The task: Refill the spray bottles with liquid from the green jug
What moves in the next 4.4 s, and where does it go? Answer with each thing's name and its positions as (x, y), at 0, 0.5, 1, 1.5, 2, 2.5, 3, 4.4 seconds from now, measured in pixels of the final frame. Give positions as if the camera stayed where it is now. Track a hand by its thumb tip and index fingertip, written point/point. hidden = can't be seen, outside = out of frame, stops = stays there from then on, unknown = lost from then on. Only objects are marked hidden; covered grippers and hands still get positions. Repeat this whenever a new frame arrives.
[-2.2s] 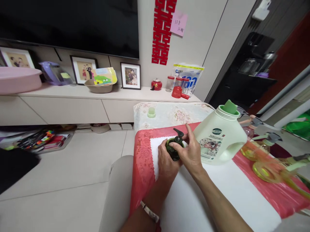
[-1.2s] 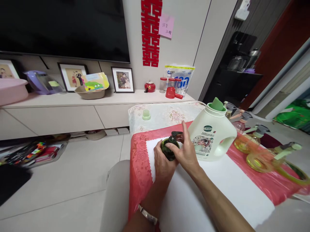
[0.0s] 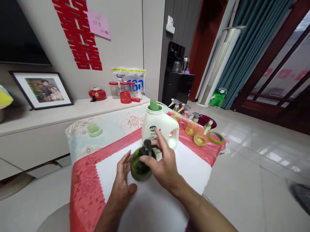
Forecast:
pale green detergent jug: (158, 128) (158, 128) (158, 128) (158, 128) (151, 131) (144, 136) (136, 142) (136, 142)
dark green round bottle: (142, 165) (187, 150) (189, 146) stops
black pump head with tube: (147, 147) (193, 137) (196, 134) stops
left hand: (135, 180)/(128, 152) (135, 162)/(133, 158) (144, 166)/(128, 151) (152, 150)/(133, 127) (150, 147)/(138, 129) unknown
right hand: (143, 156)/(154, 128) (188, 141)/(197, 128) (190, 139)/(197, 130) (185, 149)/(187, 135) (167, 130)/(167, 117) (161, 139)/(161, 128) (151, 185)/(149, 195) (163, 197)/(167, 173)

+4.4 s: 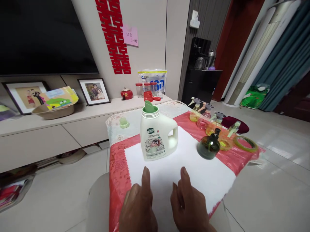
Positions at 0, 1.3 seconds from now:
left hand: (140, 193)/(140, 164) (147, 188)/(146, 164)

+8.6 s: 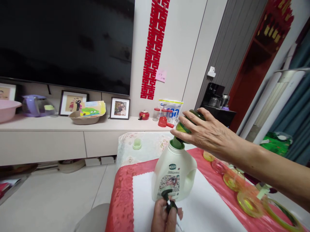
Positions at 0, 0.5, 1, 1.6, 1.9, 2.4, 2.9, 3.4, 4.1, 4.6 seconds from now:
dark green round bottle: (190, 125) (189, 125) (198, 141) outside outside outside outside outside outside outside
black pump head with tube: hidden hidden hidden (159, 189) (167, 195) (181, 207) (179, 207) (175, 208) (180, 206) (180, 206)
right hand: (193, 132)/(174, 130) (192, 135)/(175, 130) (205, 148)/(191, 126) outside/(214, 206) outside/(209, 210) outside/(203, 206) outside/(213, 205) outside/(209, 206) outside/(209, 209) outside/(210, 211)

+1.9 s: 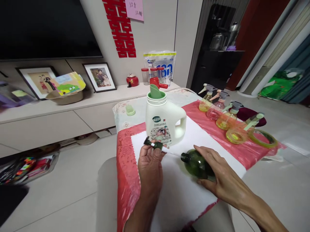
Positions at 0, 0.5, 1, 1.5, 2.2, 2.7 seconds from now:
dark green round bottle: (199, 164) (190, 164) (192, 164) (189, 167) stops
black pump head with tube: (154, 144) (167, 150) (165, 150) (162, 151) (166, 149) (166, 149)
left hand: (161, 146)/(154, 144) (172, 153)/(168, 148) (168, 152)/(168, 146) (170, 153)/(165, 146) (167, 152)/(167, 143) (170, 154)/(169, 143)
right hand: (201, 176)/(195, 147) (188, 174)/(189, 145) (193, 172)/(199, 144) (194, 169)/(197, 145) (195, 170)/(196, 147) (197, 174)/(197, 147)

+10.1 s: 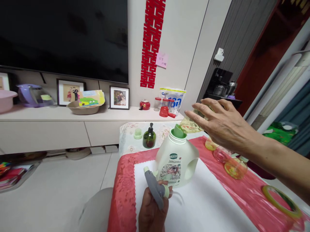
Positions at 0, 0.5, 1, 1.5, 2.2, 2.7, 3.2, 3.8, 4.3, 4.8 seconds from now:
ribbed yellow spray bottle: (194, 122) (193, 118) (203, 129) (222, 217) (205, 231) outside outside outside outside outside
grey and pale green trigger spray head: (156, 188) (155, 188) (154, 187) (140, 180) (168, 195) (172, 195) (170, 197) (181, 201) (169, 213) hidden
left hand: (166, 194)/(160, 183) (165, 194)/(160, 183) (164, 190)/(159, 180) (149, 184)/(144, 177) (182, 209)/(175, 191) (182, 214)/(179, 195) (187, 214)/(178, 198) (191, 215)/(180, 197) (188, 216)/(180, 202) unknown
right hand: (206, 119)/(187, 112) (199, 116)/(184, 112) (209, 135)/(199, 115) (220, 231)/(215, 193) outside/(201, 202) outside/(195, 203) outside/(195, 206) outside/(192, 208) outside/(191, 208) outside/(187, 209)

